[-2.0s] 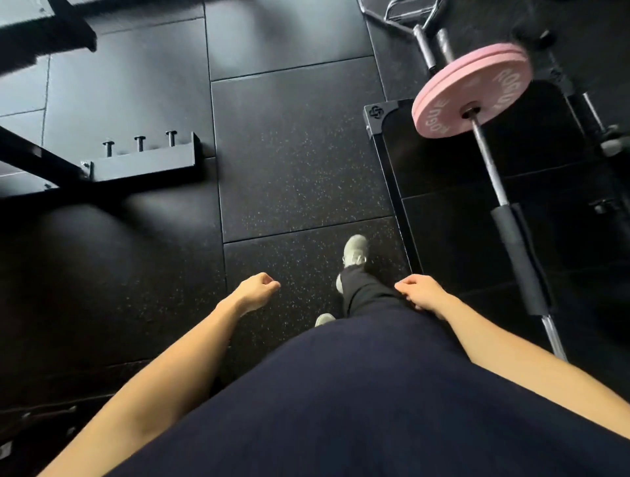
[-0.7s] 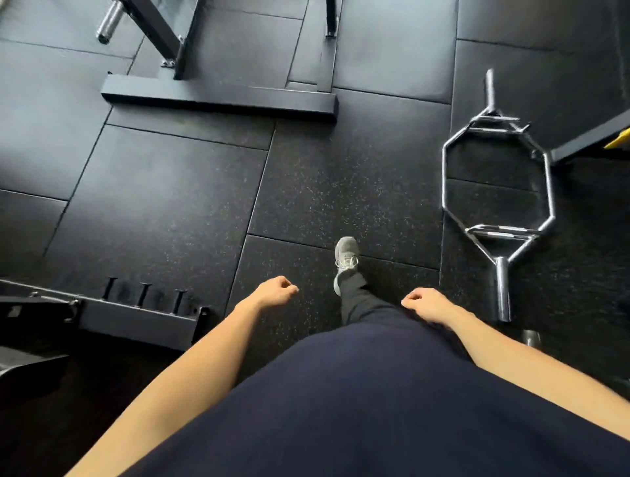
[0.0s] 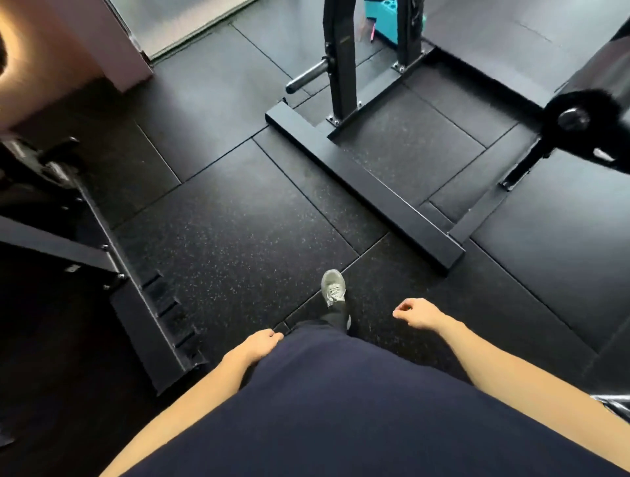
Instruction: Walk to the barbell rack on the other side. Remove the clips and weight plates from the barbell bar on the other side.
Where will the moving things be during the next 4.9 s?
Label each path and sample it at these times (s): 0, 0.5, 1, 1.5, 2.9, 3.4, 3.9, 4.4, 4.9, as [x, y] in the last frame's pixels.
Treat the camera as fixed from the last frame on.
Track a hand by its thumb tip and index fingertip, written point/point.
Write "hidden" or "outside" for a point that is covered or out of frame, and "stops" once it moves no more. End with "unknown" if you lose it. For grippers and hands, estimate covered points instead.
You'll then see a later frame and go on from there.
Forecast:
left hand: [278, 332]/[277, 339] [271, 193]/[270, 204] [252, 151]/[254, 165] [215, 127]/[225, 136] outside unknown
right hand: [392, 308]/[395, 311] [363, 172]/[364, 177] [302, 83]/[308, 88] [231, 65]/[237, 70] outside outside outside unknown

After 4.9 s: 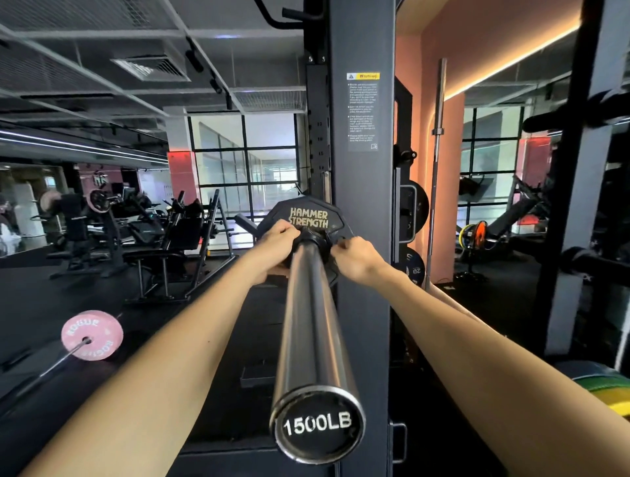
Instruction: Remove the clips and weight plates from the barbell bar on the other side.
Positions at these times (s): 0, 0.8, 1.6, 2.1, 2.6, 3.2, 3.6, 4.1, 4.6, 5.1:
black barbell collar clip: [310, 242] [311, 244] [309, 246] [307, 247] [313, 282] [324, 422] outside outside outside outside
left hand: [295, 230]/[301, 234] [306, 226]/[302, 234] [302, 236]/[306, 247] [305, 237]/[308, 248] [302, 259]/[303, 282] [306, 373]/[308, 361] [411, 443]/[379, 413] outside outside outside
right hand: [339, 250]/[343, 264] [313, 223]/[322, 247] [343, 227]/[338, 253] [333, 234]/[333, 259] [350, 260]/[346, 297] [421, 364]/[415, 469] [557, 407]/outside outside outside [71, 476]/[66, 460]

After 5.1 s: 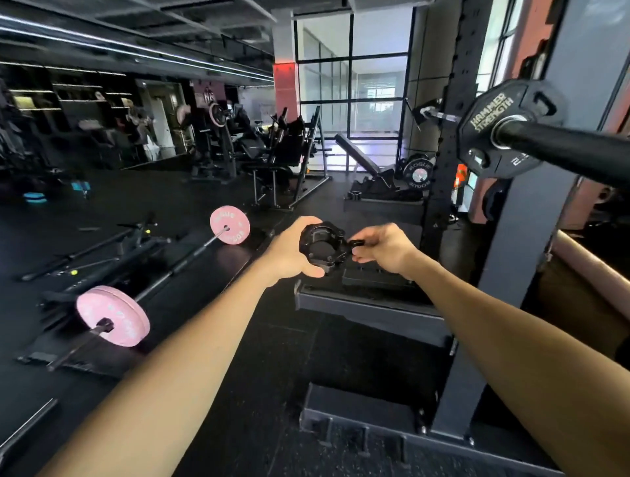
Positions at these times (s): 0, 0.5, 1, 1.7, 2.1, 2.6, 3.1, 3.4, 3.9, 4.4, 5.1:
black barbell collar clip: [324, 245] [325, 254] [332, 282] [331, 285] [331, 285] [331, 285] [331, 285] [331, 285] hidden hidden hidden
black 2.5 kg Hammer Strength plate: [510, 130] [510, 130] [510, 130] [510, 130] [510, 130] [510, 130] [510, 130] [510, 130] [510, 130] [507, 130] [545, 141]
left hand: [323, 278]/[323, 227] [322, 271]/[317, 247] [327, 295]/[326, 276] [333, 283]/[323, 265] [333, 286]/[323, 268] [406, 295]/[386, 260] outside/[580, 207] [572, 227]/[547, 171] [493, 151]/[477, 129] [483, 155]/[464, 156] [490, 158]/[481, 145]
right hand: [357, 256]/[351, 247] [342, 259]/[337, 250] [347, 287]/[342, 281] [347, 276]/[345, 265] [342, 278]/[347, 263] [417, 287]/[419, 254] outside outside [609, 132]/[599, 113] [554, 116]/[551, 89] [603, 103]/[611, 107]

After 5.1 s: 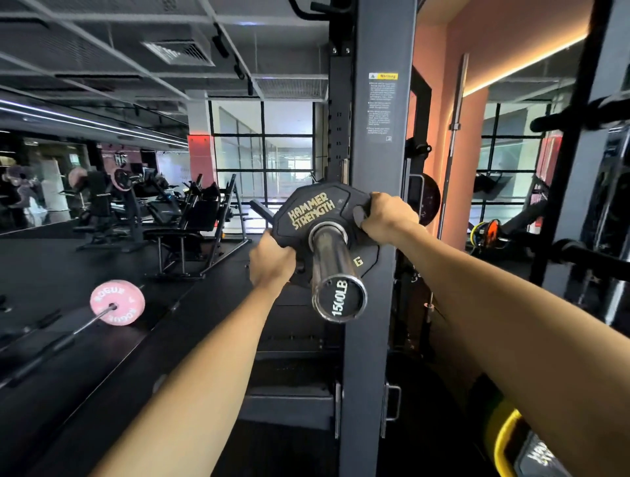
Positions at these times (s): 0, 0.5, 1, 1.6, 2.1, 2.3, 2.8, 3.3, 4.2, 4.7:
black 2.5 kg Hammer Strength plate: [326, 236] [334, 277] [357, 305] outside outside outside outside outside outside [606, 113]
left hand: [285, 251]/[282, 238] [259, 294]/[253, 260] [253, 316]/[261, 288] [579, 292]/[551, 259] outside outside outside outside [598, 105]/[588, 100] [569, 110]/[557, 93]
right hand: [357, 208]/[369, 209] [391, 243]/[397, 236] [441, 271]/[434, 264] outside outside outside outside outside outside outside

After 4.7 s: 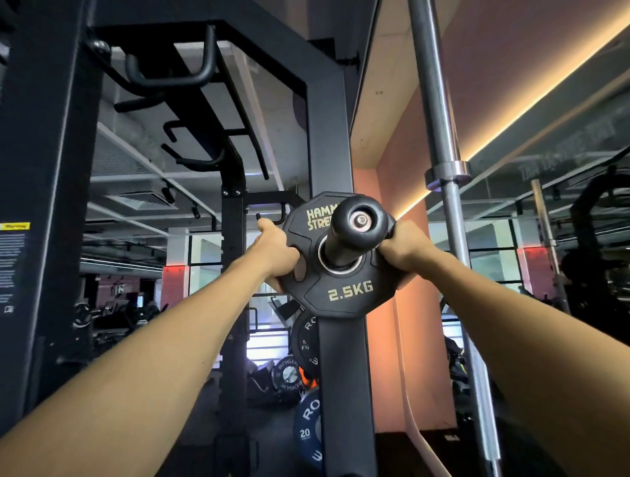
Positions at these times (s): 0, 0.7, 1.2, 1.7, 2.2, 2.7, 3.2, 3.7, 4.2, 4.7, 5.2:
left hand: [287, 253]/[271, 232] [292, 412]/[273, 380] unknown
right hand: [383, 244]/[383, 248] [388, 424]/[403, 343] unknown

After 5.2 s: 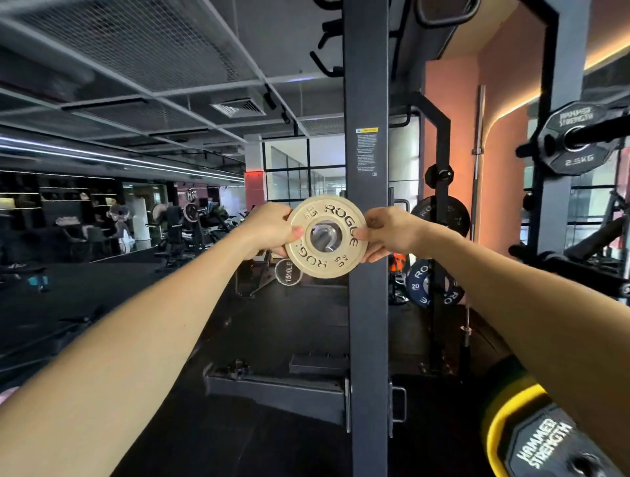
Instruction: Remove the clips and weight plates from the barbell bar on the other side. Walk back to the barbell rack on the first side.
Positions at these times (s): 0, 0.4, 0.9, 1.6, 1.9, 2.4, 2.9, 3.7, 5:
small cream Rogue plate: [326, 237] [546, 226] outside outside outside [617, 132] [605, 135] outside hidden
left hand: [308, 231]/[309, 228] [497, 221]/[496, 218] outside outside [616, 115]/[610, 113] [573, 129]/[566, 128] [561, 136]/[545, 137] [599, 271]/[571, 259] unknown
right hand: [361, 232]/[362, 235] [557, 220]/[554, 222] outside outside outside [618, 130]/[622, 138] [604, 136]/[611, 150] [625, 259]/[615, 251] outside

